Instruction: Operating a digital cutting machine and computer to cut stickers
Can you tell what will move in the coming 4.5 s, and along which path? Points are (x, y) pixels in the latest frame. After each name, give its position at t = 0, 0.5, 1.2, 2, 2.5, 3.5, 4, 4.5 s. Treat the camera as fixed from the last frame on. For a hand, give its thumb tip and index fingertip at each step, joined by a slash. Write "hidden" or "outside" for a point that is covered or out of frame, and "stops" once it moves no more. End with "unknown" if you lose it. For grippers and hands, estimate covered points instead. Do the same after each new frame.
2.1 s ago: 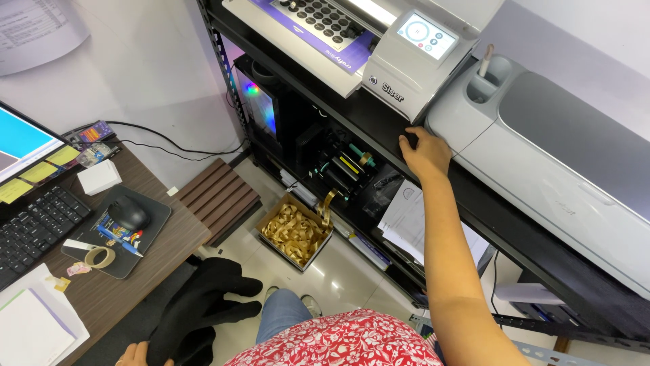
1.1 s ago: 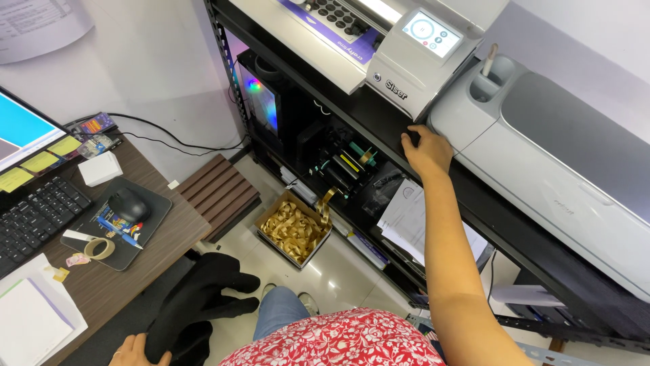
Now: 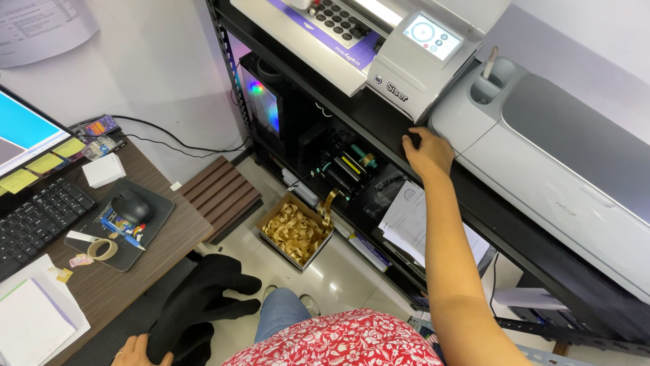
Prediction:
left hand: (171, 353)/(149, 337) (170, 350)/(150, 337) (170, 351)/(150, 340) (171, 351)/(150, 340) (172, 351)/(147, 337) outside unknown

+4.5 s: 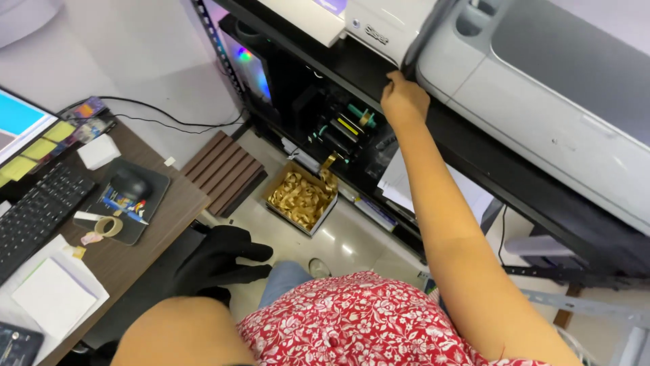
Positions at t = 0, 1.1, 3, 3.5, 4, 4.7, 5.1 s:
gold ribbon: (302, 197) (302, 197) (298, 195) (300, 194) (293, 184) (282, 180) (292, 185)
left hand: (252, 350)/(242, 349) (186, 313)/(194, 276) unknown
right hand: (393, 81)/(389, 77) (361, 95)/(374, 85) (304, 192)/(311, 197) (326, 171)/(328, 171) (265, 195)/(264, 190) (239, 202)/(233, 197) (265, 188)/(261, 188)

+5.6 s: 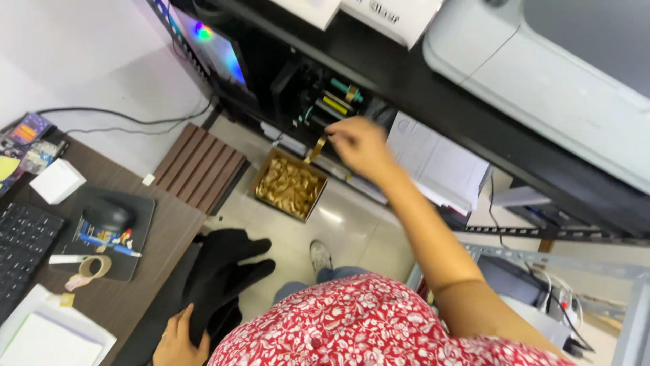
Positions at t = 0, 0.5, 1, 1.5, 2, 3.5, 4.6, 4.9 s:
right hand: (335, 134)/(327, 131) (394, 81)/(402, 74) (408, 70)/(407, 66) (410, 68)/(409, 67) stops

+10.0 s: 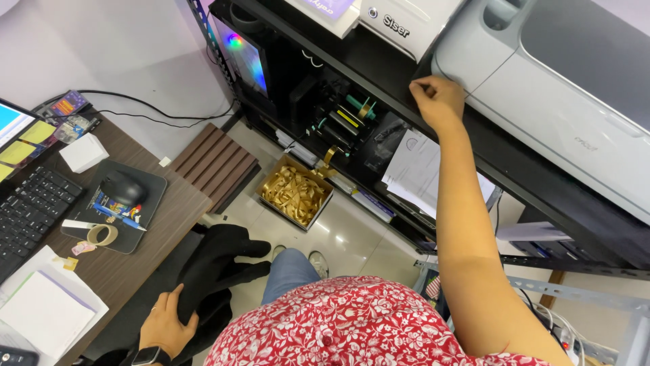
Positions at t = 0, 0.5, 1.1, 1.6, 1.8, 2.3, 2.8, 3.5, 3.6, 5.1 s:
left hand: (195, 314)/(182, 284) (205, 294)/(184, 278) (283, 269)/(286, 253) (269, 274)/(267, 264) (265, 274)/(263, 262) (217, 289)/(220, 272) (224, 288)/(222, 275) (225, 285)/(224, 274) (225, 286)/(223, 274) (217, 284)/(220, 273)
right hand: (412, 86)/(411, 87) (404, 82)/(403, 77) (410, 82)/(412, 74) (410, 82)/(411, 76) (408, 82)/(410, 76) (412, 84)/(411, 77) (414, 84)/(412, 79) (414, 83)/(413, 78) (414, 83)/(413, 78) outside

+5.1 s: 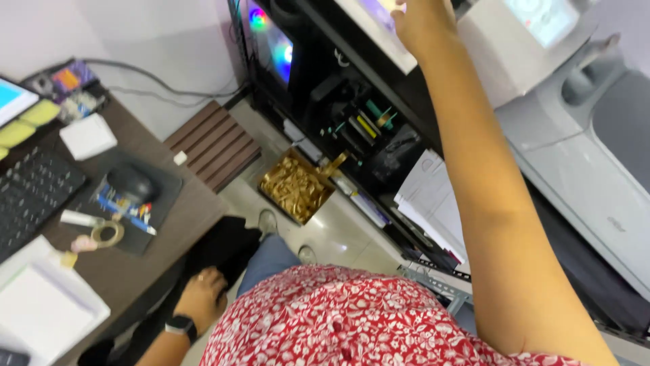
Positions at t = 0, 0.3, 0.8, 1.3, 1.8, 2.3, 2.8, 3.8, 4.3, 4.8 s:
right hand: (394, 10)/(400, 6) (384, 19)/(396, 14) (388, 26)/(392, 30) (400, 27)/(397, 22) (393, 26)/(395, 20) (388, 31)/(376, 21) (377, 25)/(378, 33) (381, 31)/(378, 40) (386, 30)/(392, 31) (388, 27)/(388, 31)

